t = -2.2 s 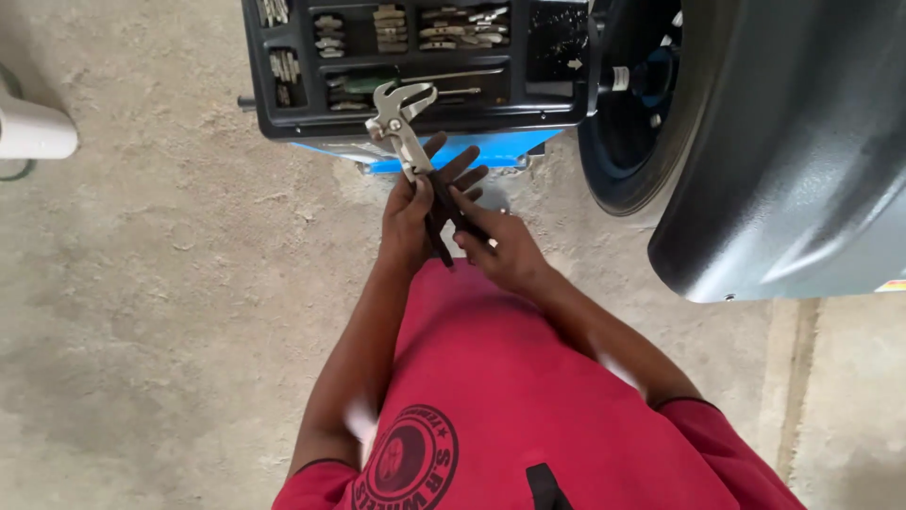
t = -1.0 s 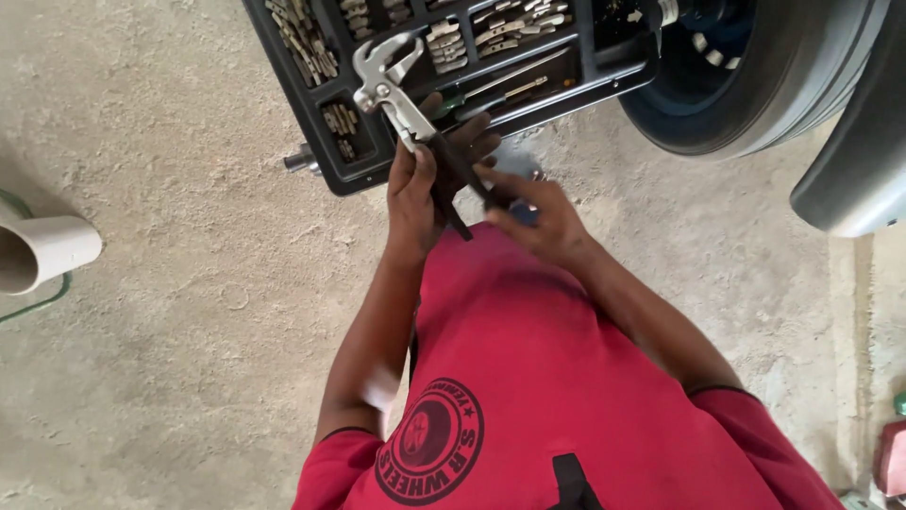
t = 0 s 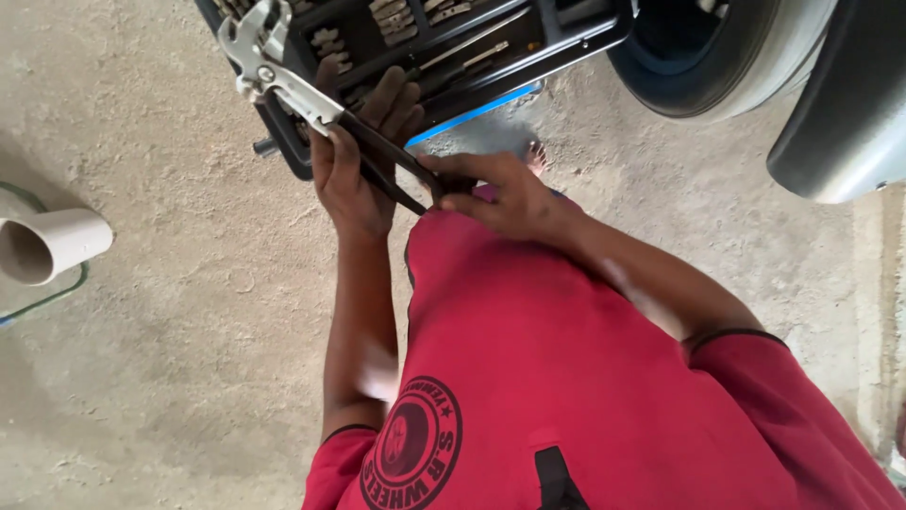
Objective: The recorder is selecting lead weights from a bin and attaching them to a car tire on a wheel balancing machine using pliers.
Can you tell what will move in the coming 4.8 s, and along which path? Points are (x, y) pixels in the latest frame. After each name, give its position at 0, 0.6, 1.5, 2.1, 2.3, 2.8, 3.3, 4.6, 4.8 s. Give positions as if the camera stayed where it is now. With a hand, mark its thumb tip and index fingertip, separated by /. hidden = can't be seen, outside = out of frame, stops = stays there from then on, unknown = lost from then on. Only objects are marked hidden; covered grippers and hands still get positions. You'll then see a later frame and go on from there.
wheel weight pliers with black handles: (333, 120) (335, 119) (355, 127) (356, 120) (354, 119) (363, 119) (355, 118) (384, 107) (418, 94)
left hand: (325, 128)/(321, 67) (336, 133)/(316, 65) (354, 131)/(341, 68) (353, 127)/(341, 62) (355, 126)/(340, 62) (362, 128)/(348, 65) (354, 126)/(344, 65) (379, 131)/(380, 85) (423, 117)/(417, 77)
right hand: (445, 203)/(420, 156) (461, 189)/(430, 148) (458, 197)/(422, 150) (454, 196)/(434, 145) (448, 198)/(423, 140) (452, 199)/(426, 145) (461, 181)/(438, 144) (500, 154)/(496, 114) (524, 114)/(528, 68)

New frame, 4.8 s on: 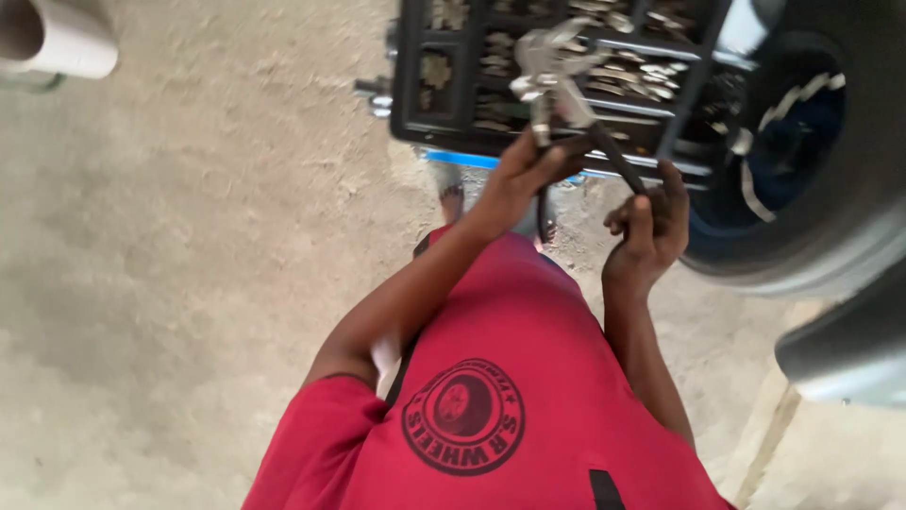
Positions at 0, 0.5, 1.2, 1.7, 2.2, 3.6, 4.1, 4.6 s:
wheel weight pliers with black handles: (565, 129) (587, 105) (570, 132) (562, 121) (538, 118) (548, 124) (559, 118) (553, 117)
left hand: (559, 148)/(568, 116) (592, 115)/(594, 74) (578, 145)/(578, 97) (561, 140)/(556, 87) (548, 120)/(551, 82) (557, 135)/(553, 85) (557, 140)/(549, 89) (554, 134)/(556, 84)
right hand: (642, 195)/(663, 164) (588, 199)/(601, 158) (593, 212)/(587, 194) (626, 197)/(628, 167) (545, 235)/(568, 169) (556, 226)/(562, 195) (619, 204)/(615, 192) (613, 205)/(618, 183)

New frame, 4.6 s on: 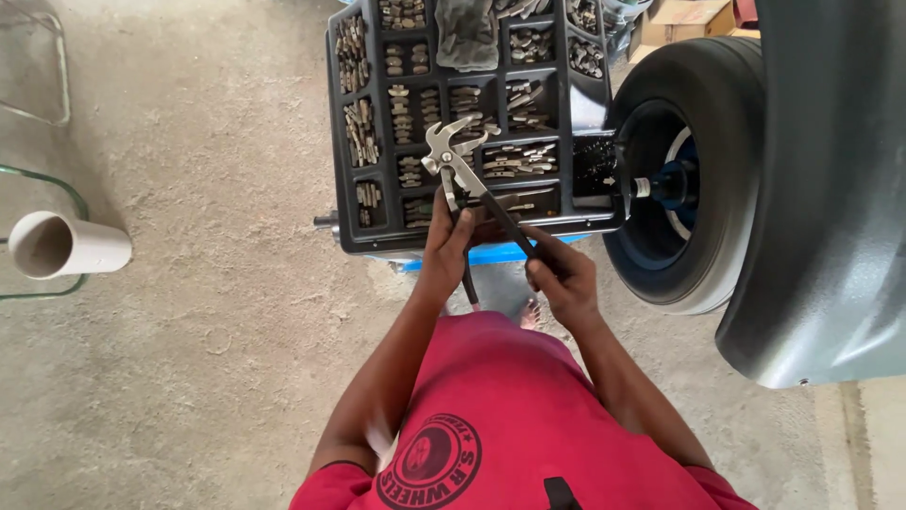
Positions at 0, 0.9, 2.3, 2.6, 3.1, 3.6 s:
wheel weight pliers with black handles: (469, 200) (469, 199) (471, 204) (470, 209) (475, 214) (482, 242)
left hand: (468, 211)/(461, 175) (473, 210)/(469, 174) (476, 209)/(466, 179) (474, 217)/(470, 181) (479, 217)/(471, 184) (493, 245)/(480, 216)
right hand: (543, 256)/(541, 237) (533, 255)/(536, 219) (515, 277)/(515, 255) (527, 271)/(527, 238) (527, 275)/(524, 245) (517, 300)/(508, 282)

